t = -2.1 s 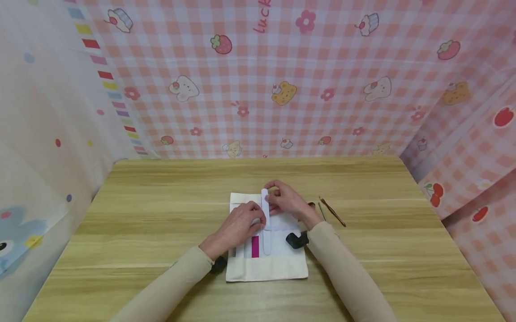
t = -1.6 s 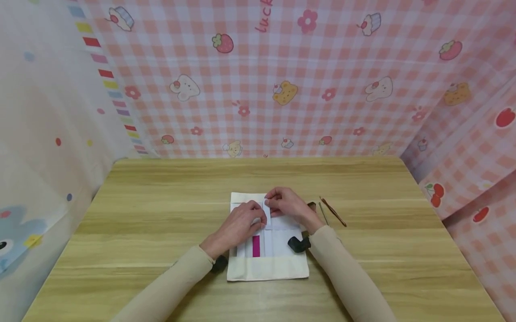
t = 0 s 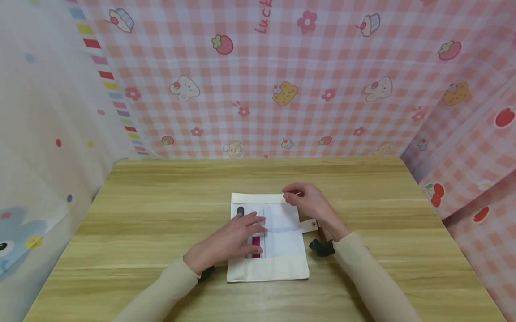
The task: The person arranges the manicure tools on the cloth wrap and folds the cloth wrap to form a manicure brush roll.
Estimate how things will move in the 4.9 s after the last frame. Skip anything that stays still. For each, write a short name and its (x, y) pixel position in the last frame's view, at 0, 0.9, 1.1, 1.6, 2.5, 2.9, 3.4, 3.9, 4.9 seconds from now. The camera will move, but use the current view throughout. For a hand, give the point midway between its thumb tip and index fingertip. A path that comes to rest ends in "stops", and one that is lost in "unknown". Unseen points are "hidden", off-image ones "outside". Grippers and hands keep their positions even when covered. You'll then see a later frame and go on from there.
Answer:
fluffy brush with red handle: (322, 235) (322, 235) (322, 235) (322, 235) (320, 228) (324, 224) (327, 216) (322, 211) (295, 200)
right hand: (281, 192) (314, 198) (315, 202) (313, 209) (312, 209) (315, 204) (319, 197) (316, 193) (294, 182)

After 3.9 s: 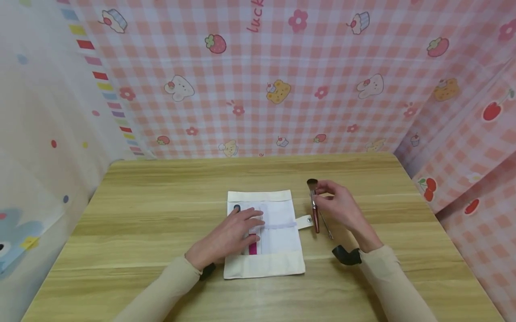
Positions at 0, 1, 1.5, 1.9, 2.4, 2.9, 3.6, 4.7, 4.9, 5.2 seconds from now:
fluffy brush with red handle: (314, 206) (289, 196) (282, 195) (278, 197) (275, 201) (275, 205) (273, 214) (274, 223) stops
left hand: (260, 229) (270, 223) (269, 226) (268, 225) (268, 225) (270, 223) stops
right hand: (310, 189) (289, 180) (283, 180) (278, 178) (275, 183) (273, 188) (271, 197) (272, 202) stops

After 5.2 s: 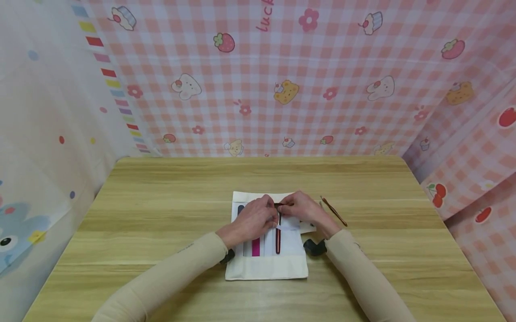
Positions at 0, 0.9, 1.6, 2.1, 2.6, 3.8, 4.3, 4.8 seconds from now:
metal cuticle pusher: (322, 207) (322, 207) (322, 207) (322, 207) (322, 207) (329, 225) (327, 222) (329, 213)
left hand: (274, 221) (275, 221) (275, 239) (274, 240) stops
right hand: (276, 207) (278, 196) (303, 185) (319, 185) (322, 195) (318, 211) (319, 212) (320, 201)

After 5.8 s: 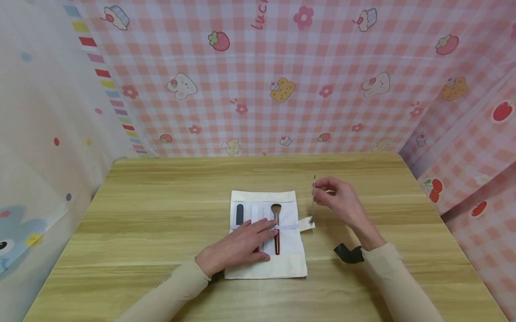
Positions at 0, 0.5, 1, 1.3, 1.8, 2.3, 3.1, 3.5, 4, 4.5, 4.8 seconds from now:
metal cuticle pusher: (313, 199) (303, 196) (295, 197) (290, 199) (285, 203) (284, 205) (284, 217) (285, 221) (285, 220) (284, 224) (285, 226)
right hand: (310, 187) (301, 184) (293, 183) (289, 185) (283, 188) (282, 192) (281, 204) stops

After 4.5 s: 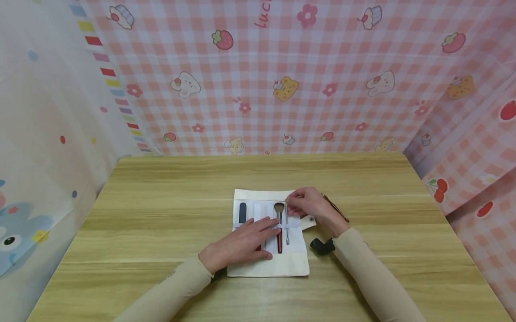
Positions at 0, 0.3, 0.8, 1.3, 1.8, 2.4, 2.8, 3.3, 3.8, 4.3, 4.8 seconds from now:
thin red nail brush: (336, 207) (336, 207) (336, 207) (336, 207) (336, 207) (336, 207) (336, 207) (335, 207) (335, 207) (331, 204) (324, 200)
right hand: (284, 200) (284, 203) (286, 209) (289, 199) (308, 190) (326, 186) (325, 191) (321, 195) (321, 196) (321, 190) (316, 183)

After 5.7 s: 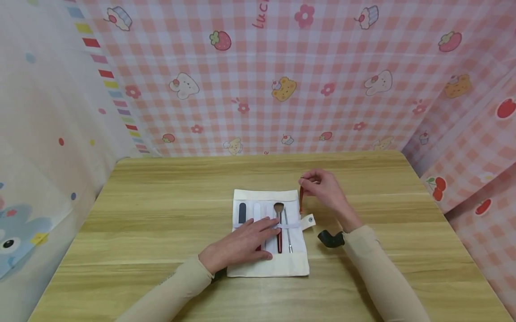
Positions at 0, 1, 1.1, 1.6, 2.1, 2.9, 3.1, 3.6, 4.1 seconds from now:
thin red nail brush: (301, 197) (294, 205) (295, 205) (295, 204) (294, 208) (294, 217) (294, 220) (295, 225) (296, 229)
right hand: (298, 179) (291, 188) (291, 189) (292, 186) (291, 192) (291, 199) (292, 200) (293, 205) (292, 208)

